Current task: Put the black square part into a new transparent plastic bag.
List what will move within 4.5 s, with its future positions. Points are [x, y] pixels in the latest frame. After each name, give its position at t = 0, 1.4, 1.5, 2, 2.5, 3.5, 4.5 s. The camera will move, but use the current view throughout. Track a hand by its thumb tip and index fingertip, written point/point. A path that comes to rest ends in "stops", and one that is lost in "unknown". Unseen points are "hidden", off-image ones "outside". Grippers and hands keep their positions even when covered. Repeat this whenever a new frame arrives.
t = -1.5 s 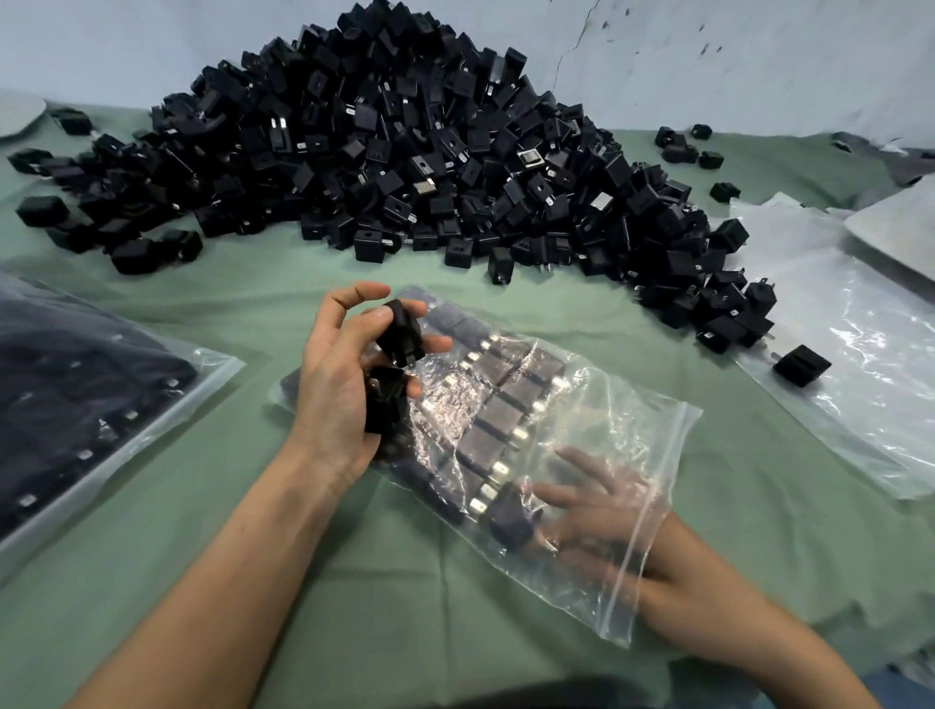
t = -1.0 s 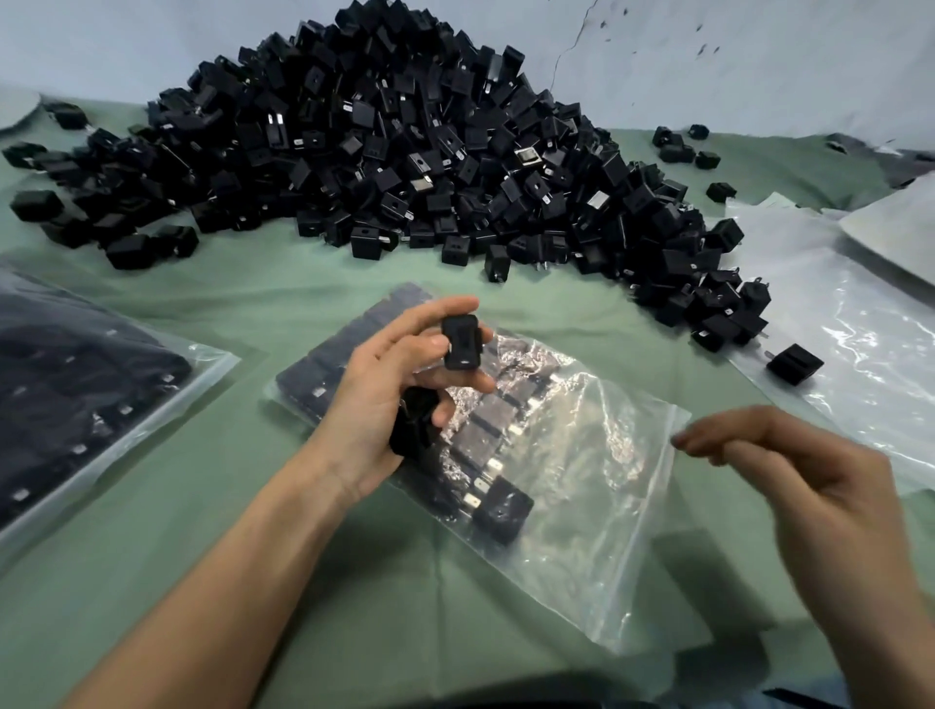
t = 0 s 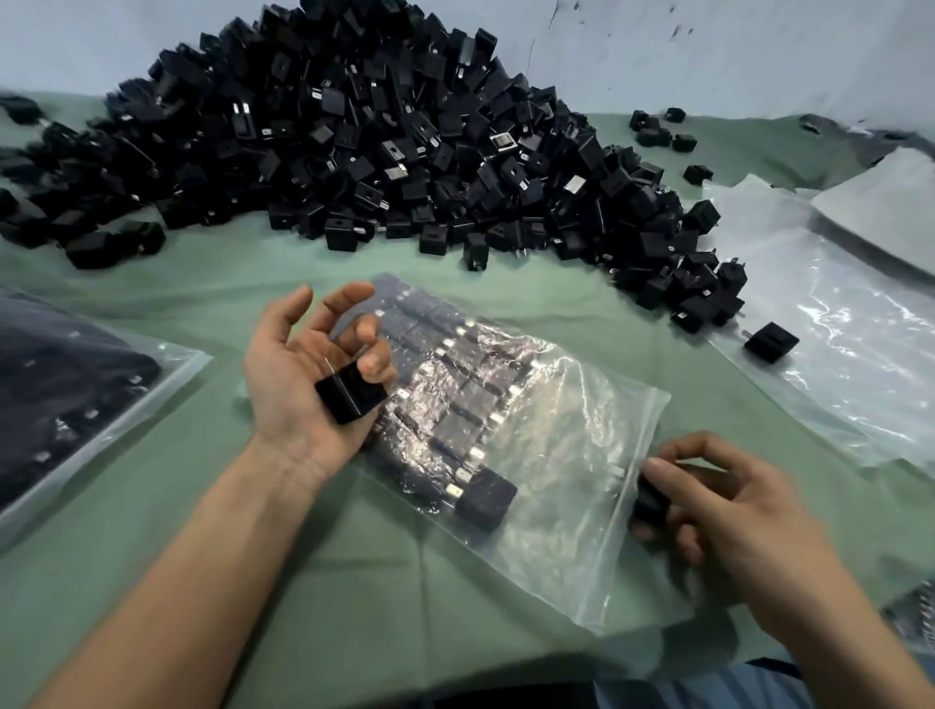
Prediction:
black plug charger: [652, 497] [543, 469] [541, 470] [504, 456] stops
black plug charger: [351, 392] [349, 388] [350, 387] [366, 351] [355, 363] [398, 410] [349, 376]
black plug charger: hidden hidden hidden hidden hidden [455, 353] [385, 323]
black plug charger: hidden hidden hidden hidden hidden [401, 329] [323, 321]
left hand: [325, 290]/[375, 290] [310, 288]/[368, 286] [310, 289]/[368, 284] [349, 341]/[379, 282] [358, 336]/[396, 288] [372, 283]/[480, 338] [310, 283]/[371, 269]
right hand: [645, 462]/[653, 474] [545, 484]/[538, 424] [556, 497]/[543, 433] [539, 488]/[524, 424] [615, 311]/[672, 251] [396, 374]/[407, 305] [569, 354]/[583, 295]

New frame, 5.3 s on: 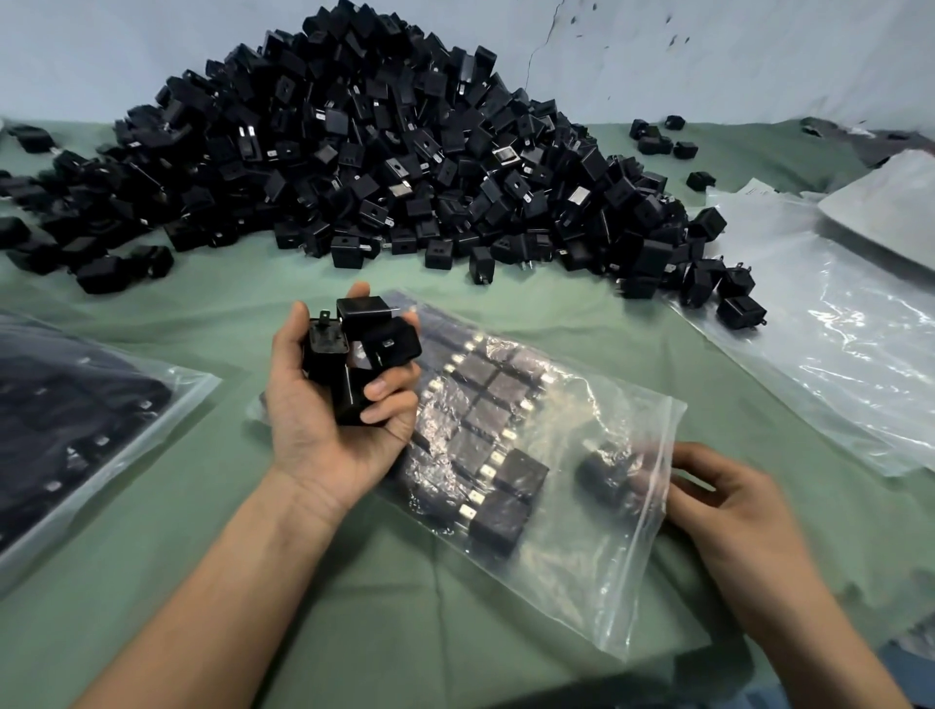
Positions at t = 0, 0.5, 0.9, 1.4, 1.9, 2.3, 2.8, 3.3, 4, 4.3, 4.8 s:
black plug charger: [358, 396] [361, 398] [378, 403] [407, 422] [395, 414] stops
black plug charger: [608, 477] [543, 442] stops
black plug charger: [392, 345] [394, 346] [423, 353] [463, 374] [649, 421] [690, 466] [629, 460] [581, 429] [568, 414] stops
black plug charger: [365, 314] [368, 314] [393, 314] [439, 326] [424, 328] stops
black plug charger: [327, 345] [330, 346] [357, 348] [397, 369] [382, 363] stops
left hand: [316, 305]/[371, 289] [320, 304]/[374, 288] [353, 303]/[409, 287] [410, 321]/[455, 296] [394, 320]/[442, 297] [386, 316]/[438, 295] [388, 316]/[439, 296] stops
right hand: [622, 482]/[618, 451] [560, 451]/[555, 430] [656, 456]/[637, 445] [460, 378]/[487, 349] [641, 427]/[636, 391] [677, 457]/[692, 457] [669, 469]/[671, 477] [602, 472]/[583, 412] [578, 415]/[557, 398] [583, 416]/[560, 417] [589, 460]/[570, 410]

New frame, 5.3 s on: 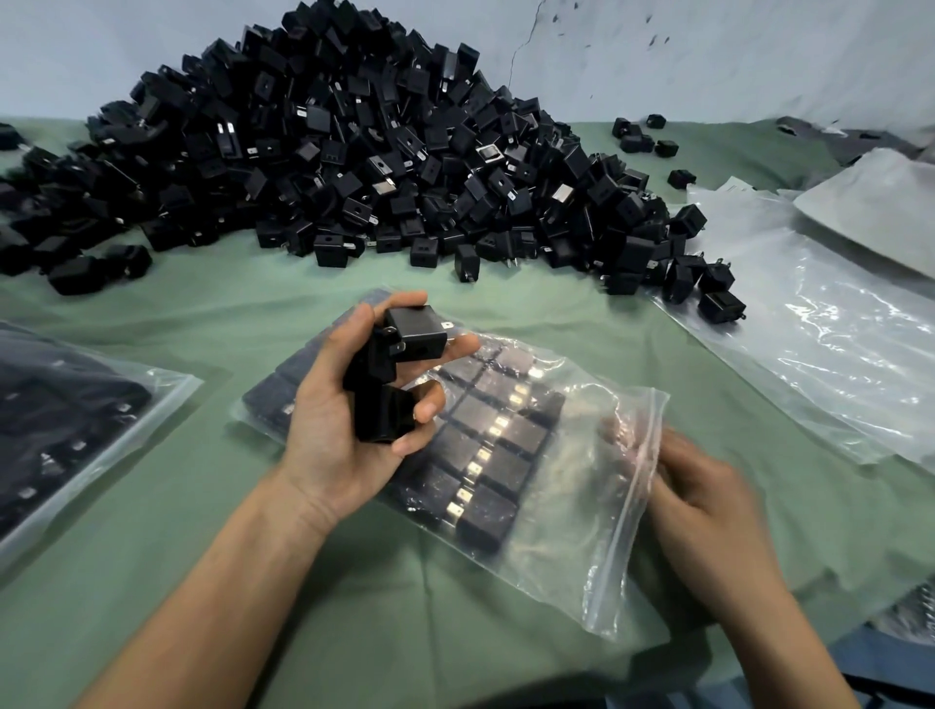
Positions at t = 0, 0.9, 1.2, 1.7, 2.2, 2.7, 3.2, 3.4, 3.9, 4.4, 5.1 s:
black plug charger: [384, 414] [425, 468] [404, 440] [400, 435] [401, 437] [402, 438] [403, 437] [402, 437] [407, 432] [428, 446] [415, 437]
black plug charger: [415, 332] [517, 414] [688, 428] [616, 497] [607, 452] [612, 417] [580, 391] [563, 383] stops
black plug charger: [371, 360] [426, 403] [407, 382] [404, 381] [404, 382] [407, 385] [408, 384] [407, 385] [415, 375] [470, 372] [479, 371]
left hand: [381, 311]/[435, 300] [479, 394]/[507, 335] [436, 347]/[483, 308] [423, 345]/[476, 307] [426, 345]/[477, 310] [428, 345]/[479, 315] [428, 347]/[479, 316] [430, 348]/[481, 315] [418, 326]/[453, 380] [464, 363]/[467, 382] [458, 359]/[459, 366]
right hand: [614, 447]/[598, 427] [498, 418]/[502, 312] [683, 436]/[692, 400] [613, 520]/[651, 522] [609, 519]/[585, 472] [601, 479]/[609, 416] [575, 464]/[559, 395] [573, 449]/[552, 408] [703, 492]/[679, 476] [496, 426]/[470, 412] [491, 445]/[458, 396]

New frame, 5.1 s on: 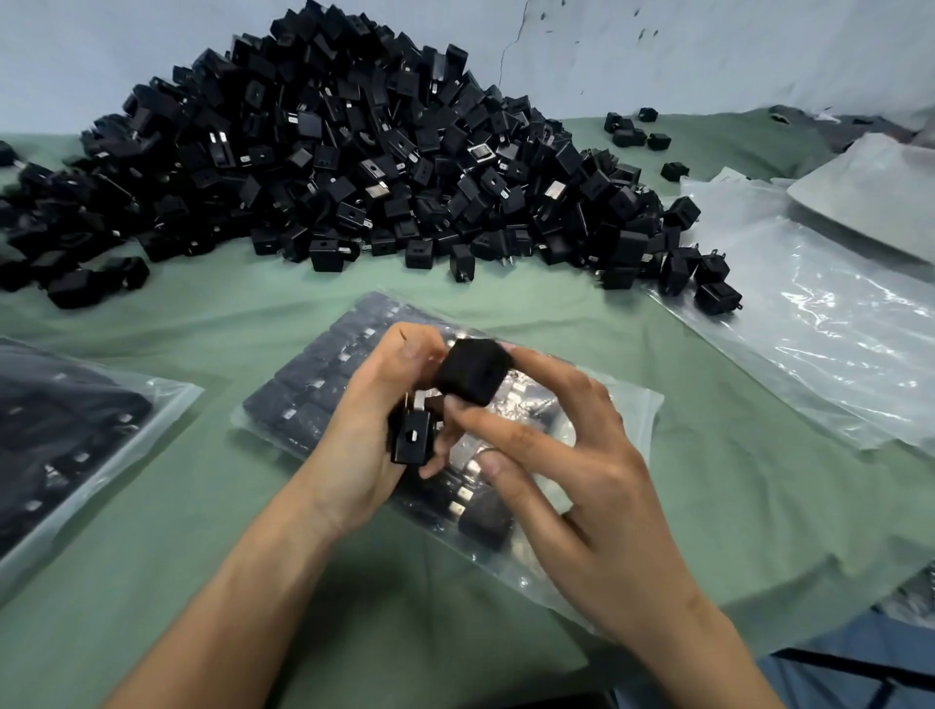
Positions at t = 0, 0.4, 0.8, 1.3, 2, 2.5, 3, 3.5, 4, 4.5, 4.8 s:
black plug charger: [412, 437] [419, 446] [424, 449] [432, 446] [393, 417] [391, 416] [419, 384] [502, 411] [491, 439] [649, 496] [600, 488]
black plug charger: [473, 370] [492, 389] [493, 382] [485, 385] [556, 523] [548, 532] [529, 548] stops
left hand: [452, 359]/[454, 365] [462, 383]/[486, 361] [478, 399]/[470, 378] [485, 387]/[454, 383] [419, 327]/[433, 339] [413, 331]/[432, 339] [414, 416]/[426, 355] [507, 409]/[501, 365] [475, 363]/[537, 372] [395, 320]/[472, 334] [387, 316]/[467, 335]
right hand: [489, 443]/[454, 395] [505, 456]/[470, 418] [546, 434]/[515, 405] [491, 454]/[457, 412] [585, 594]/[534, 546] [635, 563]/[577, 532] [694, 492]/[659, 504] [528, 448]/[550, 361] [497, 461]/[497, 425] [618, 524]/[675, 524] [597, 525]/[627, 490]

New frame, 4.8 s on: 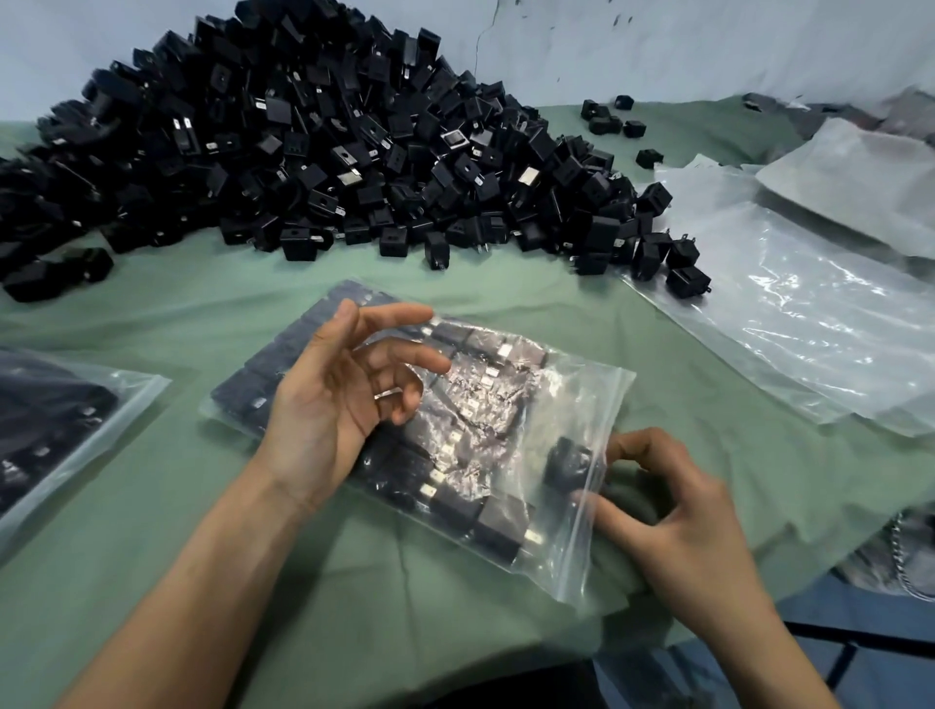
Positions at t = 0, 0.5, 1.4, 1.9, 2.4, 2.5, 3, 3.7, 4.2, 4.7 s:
black plug charger: [568, 466] [537, 481] hidden hidden hidden hidden [515, 472] stops
black plug charger: hidden hidden hidden hidden [556, 273] [544, 294] [543, 325] [531, 302] [523, 304] [628, 452]
black plug charger: hidden hidden hidden hidden hidden hidden [482, 332] [486, 339] [471, 337] [440, 317]
black plug charger: hidden hidden hidden hidden [523, 342] [513, 360] [466, 383] hidden hidden [417, 355]
left hand: [353, 300]/[434, 318] [354, 303]/[439, 323] [642, 274]/[652, 209] [640, 246]/[633, 220] [565, 255]/[571, 272] [558, 282]/[564, 281] [516, 324]/[521, 317] [529, 347]/[535, 265] [513, 334]/[522, 276] [442, 280]/[458, 249]
right hand: [567, 502]/[594, 467] [535, 514]/[533, 450] [637, 342]/[633, 354] [627, 340]/[627, 349] [607, 325]/[605, 289] [562, 332]/[576, 255] [529, 350]/[528, 287] [553, 306]/[544, 314] [542, 333]/[509, 335] [634, 500]/[601, 482]

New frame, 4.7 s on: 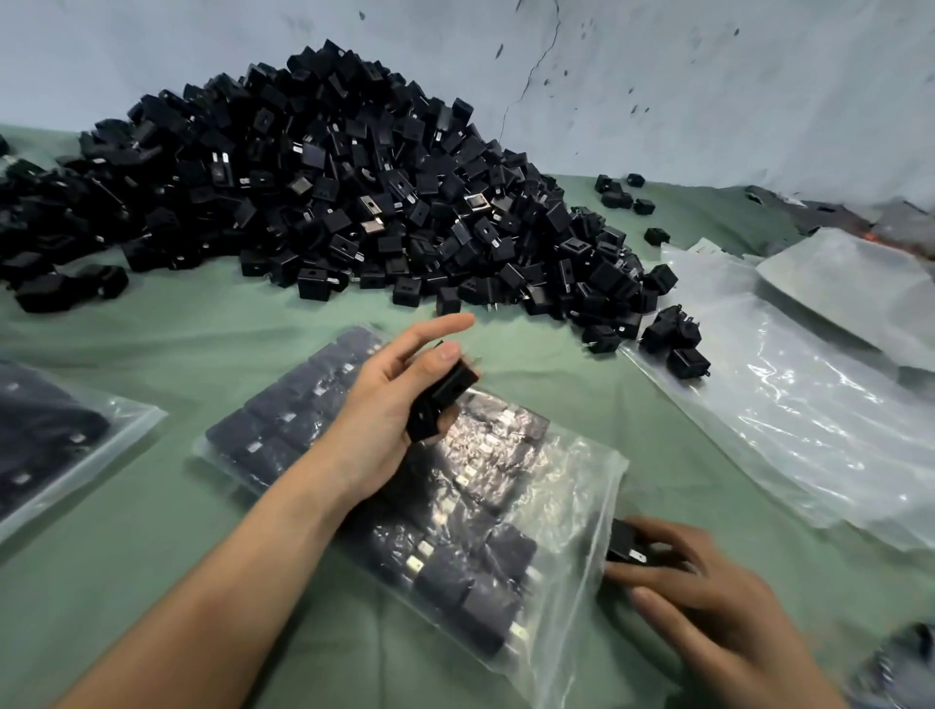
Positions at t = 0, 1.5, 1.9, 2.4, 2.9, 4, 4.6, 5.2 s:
black plug charger: [624, 542] [551, 532] [523, 511] stops
black plug charger: [450, 384] [457, 390] [462, 383] [491, 386] [560, 405] [563, 482] [551, 468] [543, 478]
black plug charger: [422, 420] [428, 425] [431, 420] [445, 423] [448, 431] [438, 420] [438, 414] [441, 407]
left hand: [457, 351]/[475, 318] [467, 358]/[488, 348] [459, 375]/[489, 352] [487, 372]/[501, 366] [483, 366]/[514, 366] [463, 356]/[497, 358] [461, 358]/[497, 359] [450, 376]/[491, 348]
right hand: [627, 597]/[595, 574] [580, 596]/[568, 525] [570, 585]/[546, 505] [509, 453]/[483, 424] [587, 453]/[547, 427] [597, 550]/[576, 491] [601, 520]/[564, 485] [592, 521]/[560, 495]

